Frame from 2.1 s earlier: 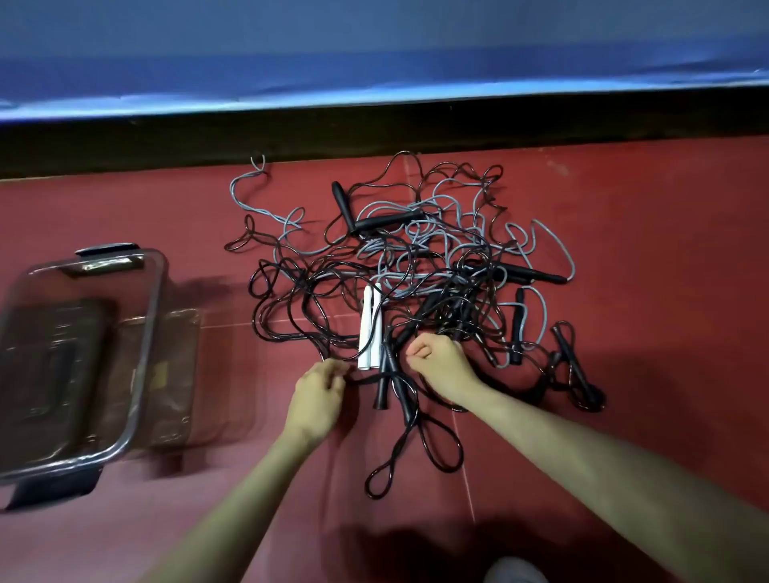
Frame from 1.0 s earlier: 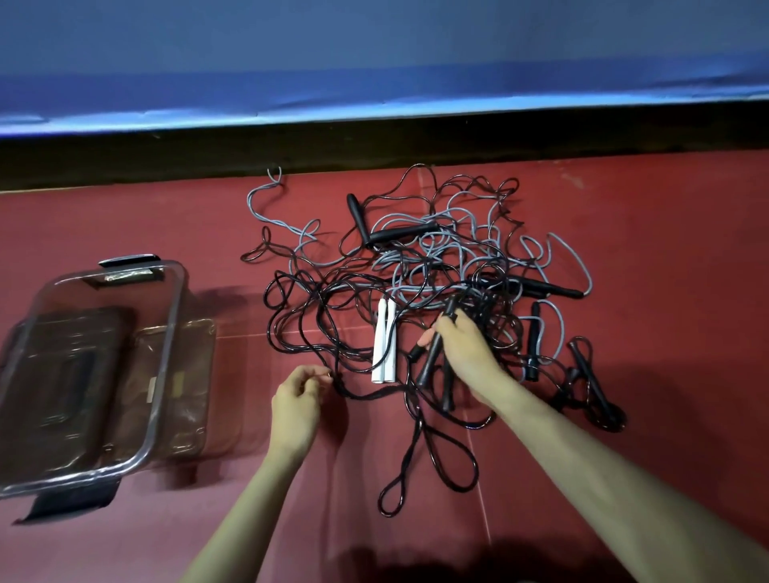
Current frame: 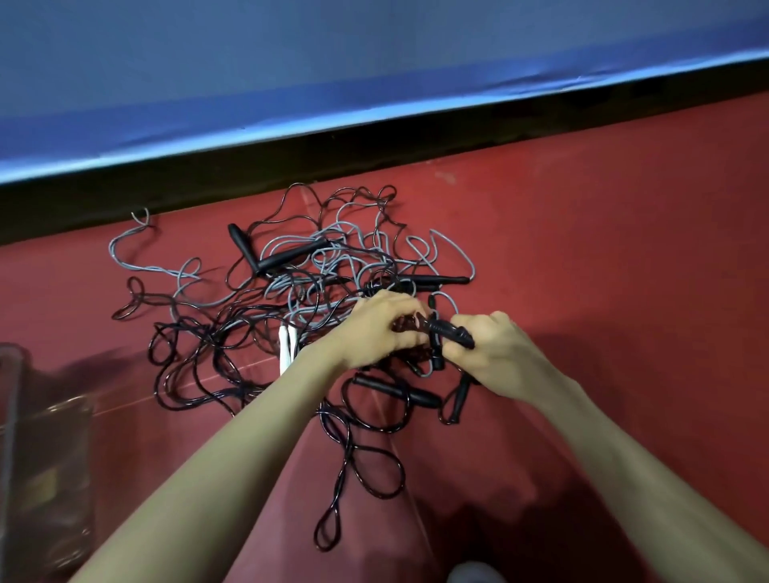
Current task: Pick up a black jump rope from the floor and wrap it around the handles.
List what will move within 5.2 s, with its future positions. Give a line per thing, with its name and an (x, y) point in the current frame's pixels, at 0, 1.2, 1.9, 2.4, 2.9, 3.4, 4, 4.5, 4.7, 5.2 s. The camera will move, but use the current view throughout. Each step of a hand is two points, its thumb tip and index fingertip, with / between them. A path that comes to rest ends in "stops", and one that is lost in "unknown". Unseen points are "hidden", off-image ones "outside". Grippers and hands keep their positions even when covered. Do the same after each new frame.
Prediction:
black jump rope: (445, 329) (323, 294) hidden hidden (128, 45) (211, 226) (188, 189) (170, 53) (238, 62) (248, 114)
left hand: (424, 337)/(424, 326) (214, 336)/(207, 341) unknown
right hand: (444, 340)/(457, 354) (391, 292)/(410, 306) unknown

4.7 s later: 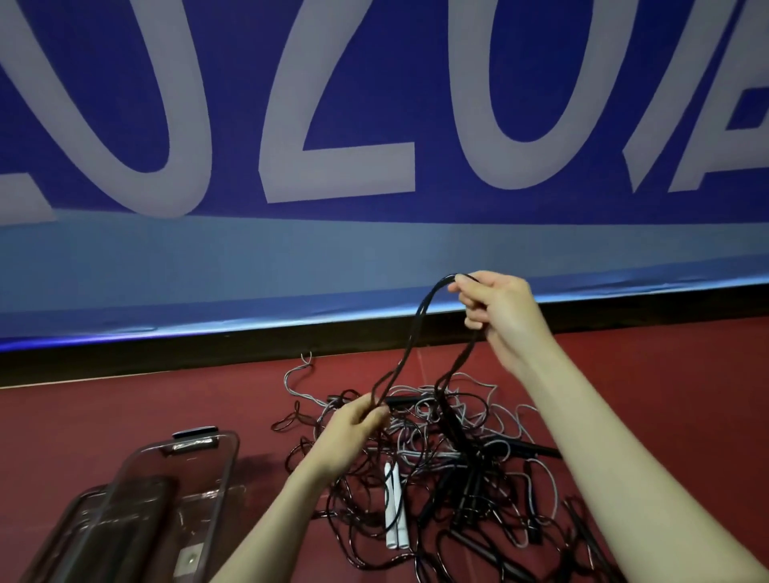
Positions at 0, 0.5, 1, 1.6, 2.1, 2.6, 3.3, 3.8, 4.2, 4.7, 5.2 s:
black jump rope: (423, 308) (421, 328) (421, 358) (420, 316) (394, 291) (390, 301) (403, 351) (420, 332) (432, 333) (424, 343) (426, 355)
left hand: (387, 407)/(389, 419) (353, 319)/(362, 334) (396, 323)/(378, 333) (340, 450)/(335, 462) (296, 299)/(300, 324) (301, 282)/(300, 292) (301, 410)/(333, 375) (408, 349)/(409, 371) (406, 326)/(397, 355) (350, 312)/(353, 325) (376, 341)/(387, 328)
right hand: (458, 279)/(450, 292) (473, 365)/(477, 367) (420, 357)/(404, 352) (443, 284)/(453, 312) (475, 287)/(470, 312) (498, 312)/(496, 333) (439, 320)/(437, 337) (445, 312)/(445, 330) (430, 358)/(440, 365) (467, 411)/(475, 440) (438, 345)/(464, 359)

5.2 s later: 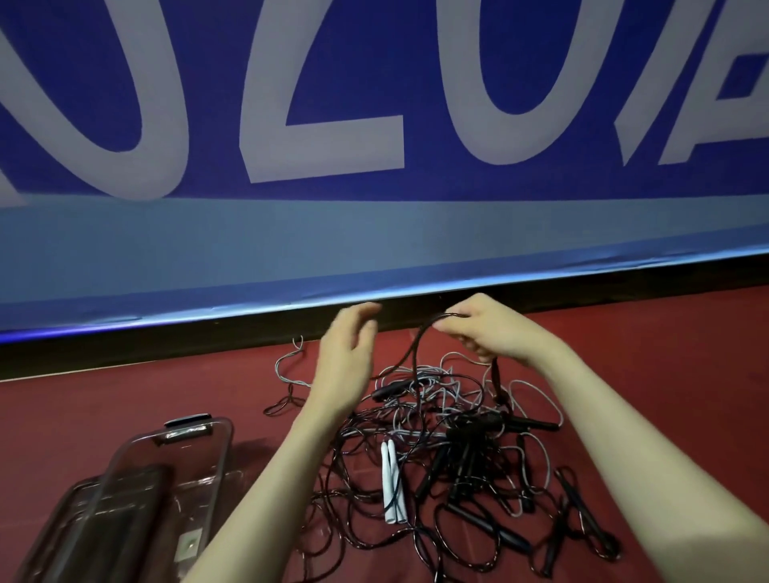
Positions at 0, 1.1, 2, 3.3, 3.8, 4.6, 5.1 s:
black jump rope: (421, 333) (425, 364) (419, 377) (410, 359) (427, 301) (470, 300) (422, 335)
left hand: (370, 321)/(380, 308) (325, 301)/(334, 319) (331, 355)/(312, 311) (376, 348)/(364, 363) (368, 335)/(369, 354) (442, 403)/(431, 435) (367, 311)/(358, 301)
right hand: (432, 323)/(459, 337) (444, 408)/(461, 418) (433, 402)/(443, 404) (432, 386)/(425, 383) (442, 325)/(441, 338) (465, 295)/(459, 303) (428, 347)/(414, 322)

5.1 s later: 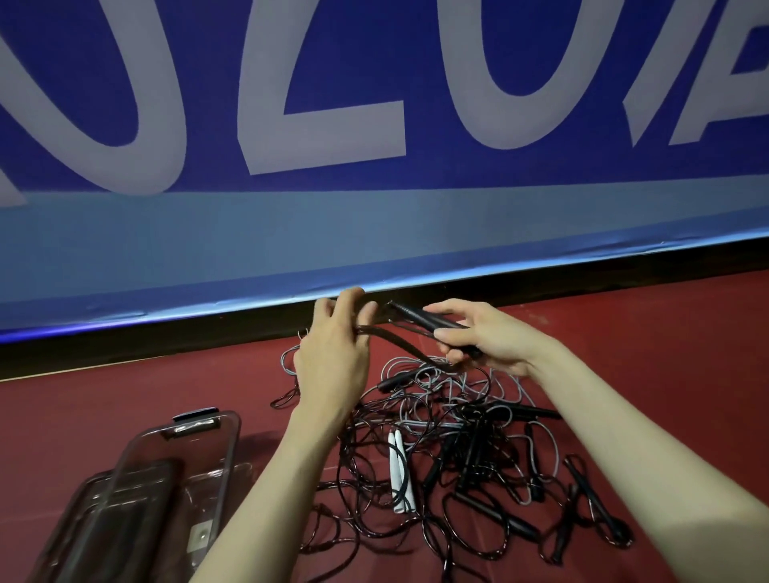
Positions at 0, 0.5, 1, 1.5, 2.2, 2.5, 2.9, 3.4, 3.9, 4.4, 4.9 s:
black jump rope: (427, 325) (410, 357) (380, 326) (379, 326) (377, 319) (395, 341) (385, 316) (433, 295) (411, 332) (393, 369) (399, 305)
left hand: (370, 301)/(361, 291) (381, 325)/(387, 346) (335, 331)/(350, 346) (338, 326)/(348, 340) (330, 320)/(334, 333) (370, 338)/(362, 352) (373, 339)/(381, 355) (465, 370)/(441, 385) (401, 316)/(395, 321) (390, 323)/(384, 339) (408, 320)/(414, 343)
right hand: (433, 337)/(418, 312) (417, 369)/(399, 350) (421, 344)/(390, 288) (397, 313)/(407, 307) (411, 307)/(409, 311) (428, 324)/(434, 326) (415, 297)/(417, 305) (456, 281)/(470, 289) (429, 325)/(436, 321) (416, 353)/(411, 346) (423, 295)/(434, 287)

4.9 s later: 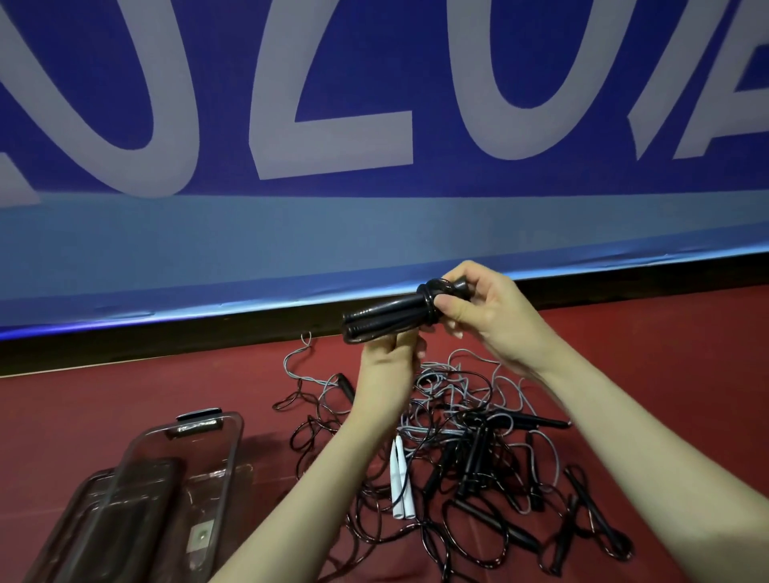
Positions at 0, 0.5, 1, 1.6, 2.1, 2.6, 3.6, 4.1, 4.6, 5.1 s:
black jump rope: (406, 311) (438, 309) (432, 360) (420, 381) (413, 350) (452, 279) (423, 333) (423, 351) (416, 320) (444, 285)
left hand: (414, 326)/(420, 348) (453, 356)/(441, 368) (432, 336)/(421, 356) (411, 349)/(412, 372) (419, 338)/(424, 346) (448, 341)/(450, 350) (404, 311)/(397, 323) (415, 327)/(406, 356) (397, 327)/(413, 333) (423, 325)/(442, 356)
right hand: (430, 302)/(441, 294) (453, 303)/(468, 299) (438, 345)/(446, 338) (429, 356)/(437, 352) (437, 328)/(443, 326) (475, 277)/(482, 282) (428, 316)/(436, 314) (436, 326)/(441, 324) (435, 297)/(445, 299) (473, 275)/(478, 281)

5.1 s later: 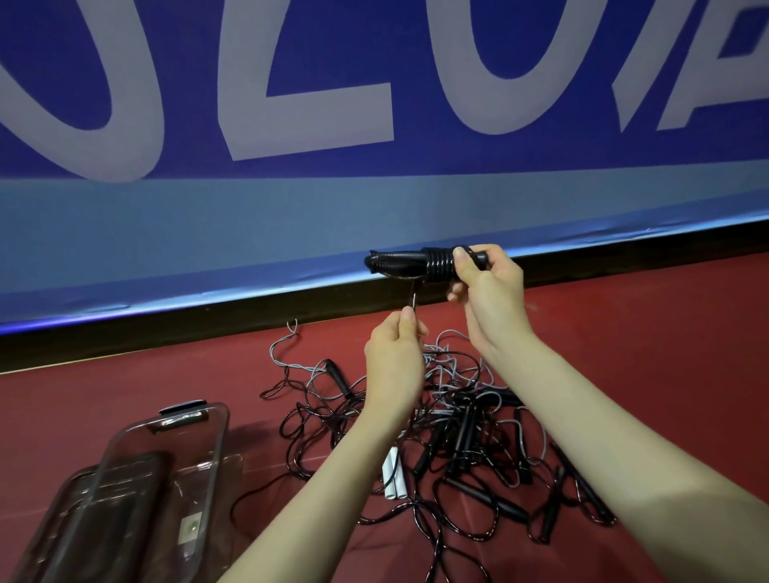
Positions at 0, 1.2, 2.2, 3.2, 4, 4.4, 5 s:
black jump rope: (427, 263) (400, 300) (399, 308) (413, 243) (401, 291) (424, 314) (423, 314)
left hand: (406, 306)/(427, 337) (382, 291)/(367, 293) (383, 291)/(379, 311) (401, 284)/(417, 309) (386, 303)/(370, 296) (413, 334)/(402, 307) (393, 320)/(393, 338)
right hand: (456, 252)/(461, 259) (406, 278)/(417, 277) (416, 267)/(418, 267) (438, 214)/(449, 224) (406, 266)/(422, 265) (425, 285)/(433, 283) (439, 275)/(439, 279)

